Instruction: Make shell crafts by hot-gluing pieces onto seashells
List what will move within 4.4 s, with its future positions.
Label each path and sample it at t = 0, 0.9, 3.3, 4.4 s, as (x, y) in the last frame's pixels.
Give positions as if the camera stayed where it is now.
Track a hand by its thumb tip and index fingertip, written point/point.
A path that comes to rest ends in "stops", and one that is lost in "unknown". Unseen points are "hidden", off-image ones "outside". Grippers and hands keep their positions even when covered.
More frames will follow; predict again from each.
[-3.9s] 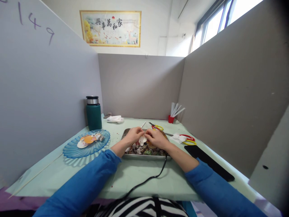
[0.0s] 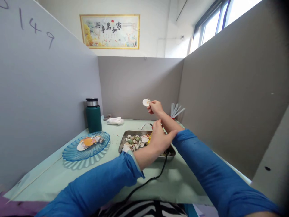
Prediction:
white seashell with glued piece: (146, 102) (163, 94) (150, 105) (142, 141)
left hand: (176, 132)/(164, 121) (209, 170)/(207, 164) outside (142, 137)/(143, 138)
right hand: (149, 103)/(149, 105) (165, 94)/(164, 95) (153, 105)/(154, 105) (144, 137)/(144, 137)

